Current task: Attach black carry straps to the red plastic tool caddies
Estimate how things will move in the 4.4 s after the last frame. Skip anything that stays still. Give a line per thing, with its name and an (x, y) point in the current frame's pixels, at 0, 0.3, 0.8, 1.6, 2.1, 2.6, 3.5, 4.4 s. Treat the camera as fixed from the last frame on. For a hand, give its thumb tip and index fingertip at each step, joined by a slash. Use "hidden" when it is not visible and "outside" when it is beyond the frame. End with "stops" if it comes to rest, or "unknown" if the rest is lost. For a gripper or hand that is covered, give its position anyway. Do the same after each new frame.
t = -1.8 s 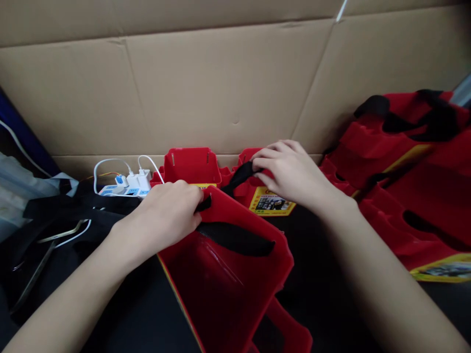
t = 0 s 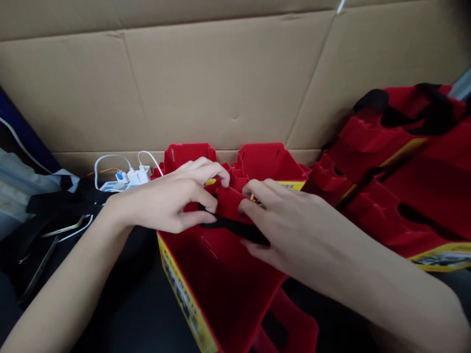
red plastic tool caddy: (224, 270) (225, 258) (229, 262) (226, 274) (226, 272) (233, 275) (229, 277) (218, 281)
black carry strap: (234, 227) (233, 210) (239, 231) (250, 242) (242, 245) (236, 257) (228, 262) hidden
left hand: (212, 216)/(203, 222) (214, 198)/(224, 195) (232, 226)/(227, 219) (225, 204)/(222, 215) (209, 207)/(209, 217) (198, 214)/(198, 227) (206, 202)/(200, 210) unknown
right hand: (245, 228)/(245, 212) (248, 222)/(249, 213) (254, 225)/(263, 221) (233, 195)/(216, 189) (216, 189)/(213, 199) (226, 195)/(229, 202) (214, 196)/(218, 208) (212, 237)/(200, 206)

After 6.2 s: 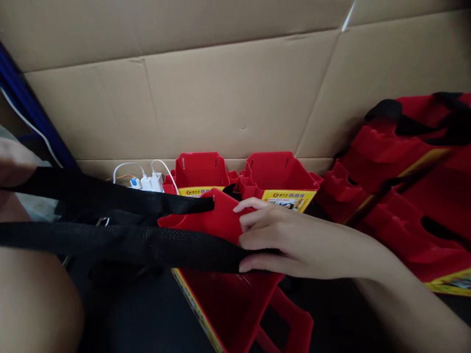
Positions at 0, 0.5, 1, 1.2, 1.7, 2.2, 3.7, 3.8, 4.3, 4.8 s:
red plastic tool caddy: (227, 273) (223, 275) (223, 275) (223, 275) (223, 275) (224, 274) (236, 272) stops
black carry strap: hidden (187, 212) (222, 200) (205, 231) (204, 219) (163, 197) (221, 299) (223, 299) (224, 302) (225, 297)
right hand: (240, 267)/(251, 267) (211, 227)/(211, 184) (215, 179)/(200, 151) (214, 202)/(194, 208) (275, 245)/(260, 267) (238, 198)/(214, 195) (243, 181)/(236, 177) (241, 198)/(231, 195) (235, 202)/(228, 210) (236, 201)/(226, 199)

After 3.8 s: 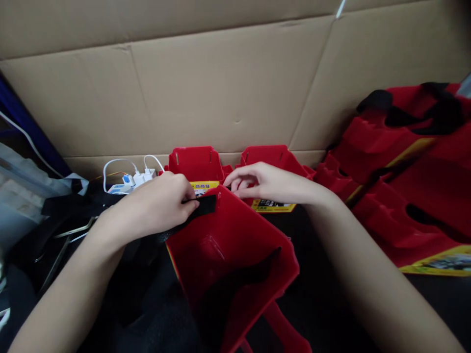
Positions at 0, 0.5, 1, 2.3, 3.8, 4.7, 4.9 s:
black carry strap: (219, 292) (220, 295) (221, 290) (234, 259) (252, 240) (250, 224) (245, 218)
left hand: (192, 199)/(183, 211) (211, 197)/(205, 206) (207, 203)/(198, 210) (193, 198)/(196, 204) (226, 219)/(221, 229) (217, 215)/(215, 215) (215, 213)/(214, 213)
right hand: (236, 191)/(226, 188) (230, 195)/(223, 204) (231, 194)/(221, 193) (248, 192)/(238, 185) (243, 196)/(239, 203) (279, 222)/(254, 205) (267, 209)/(247, 190)

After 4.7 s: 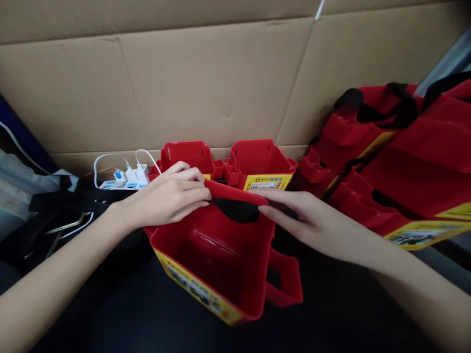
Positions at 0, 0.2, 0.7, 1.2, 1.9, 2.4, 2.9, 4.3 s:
red plastic tool caddy: (217, 250) (220, 245) (218, 245) (219, 245) (232, 265) (224, 233) stops
black carry strap: (237, 210) (233, 204) (217, 209) (225, 204) (228, 198) (201, 223) (166, 255) (194, 268)
left hand: (207, 202)/(205, 203) (205, 200)/(204, 202) (204, 207)/(201, 209) (201, 198)/(203, 203) (200, 185)/(209, 188) unknown
right hand: (263, 206)/(241, 193) (252, 195)/(235, 179) (236, 205)/(227, 206) (257, 197)/(246, 198) (246, 203)/(241, 207) (240, 190)/(240, 194) (233, 193)/(241, 200) (237, 195)/(246, 203)

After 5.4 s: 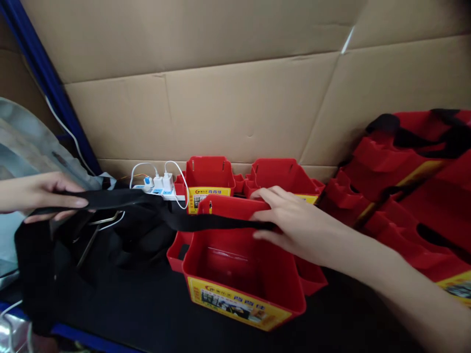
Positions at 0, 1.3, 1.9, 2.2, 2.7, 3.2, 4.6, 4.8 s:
red plastic tool caddy: (244, 263) (234, 261) (235, 263) (238, 261) (242, 265) stops
black carry strap: (140, 203) (161, 230) (213, 221) (185, 272) (184, 282) (188, 289) (190, 299) (190, 299)
left hand: (87, 206)/(68, 221) (143, 155)/(140, 167) (172, 230)/(180, 248) (178, 229)/(179, 245) (214, 214)/(210, 214) (205, 206)/(194, 214) (207, 208)/(200, 215) (211, 208)/(203, 214)
right hand: (255, 230)/(254, 222) (281, 287)/(254, 285) (235, 199)/(225, 200) (230, 188)/(216, 189) (225, 208)/(211, 198) (230, 194)/(217, 194) (226, 206)/(215, 205) (226, 206)/(215, 206)

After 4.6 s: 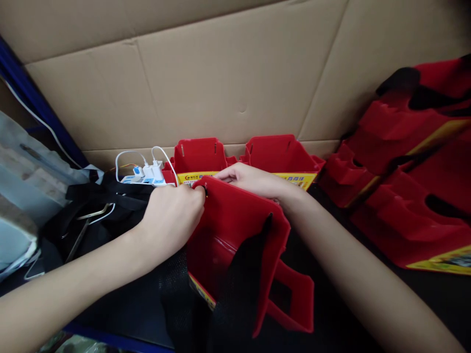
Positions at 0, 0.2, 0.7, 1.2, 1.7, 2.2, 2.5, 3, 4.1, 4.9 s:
red plastic tool caddy: (235, 250) (235, 250) (231, 244) (231, 244) (237, 236) (237, 236) (237, 235) (233, 234) (201, 250) (229, 257)
black carry strap: (177, 289) (176, 289) (234, 279) (232, 276) (222, 260) (226, 255) (222, 236) (239, 228) (238, 188) (242, 228)
left hand: (193, 194)/(187, 202) (198, 194)/(191, 200) (192, 204)/(204, 192) (190, 192)/(204, 186) (198, 184)/(211, 177) (204, 183)/(212, 179) (205, 182)/(211, 184) (202, 180)/(203, 180) (201, 191)/(199, 190) (243, 162)/(242, 153)
right hand: (214, 190)/(203, 190) (214, 190)/(203, 191) (233, 183)/(229, 189) (228, 176)/(222, 180) (236, 179)/(231, 183) (250, 176)/(244, 179) (262, 175)/(253, 163) (255, 174)/(244, 165) (310, 171)/(292, 175) (251, 166)/(238, 159)

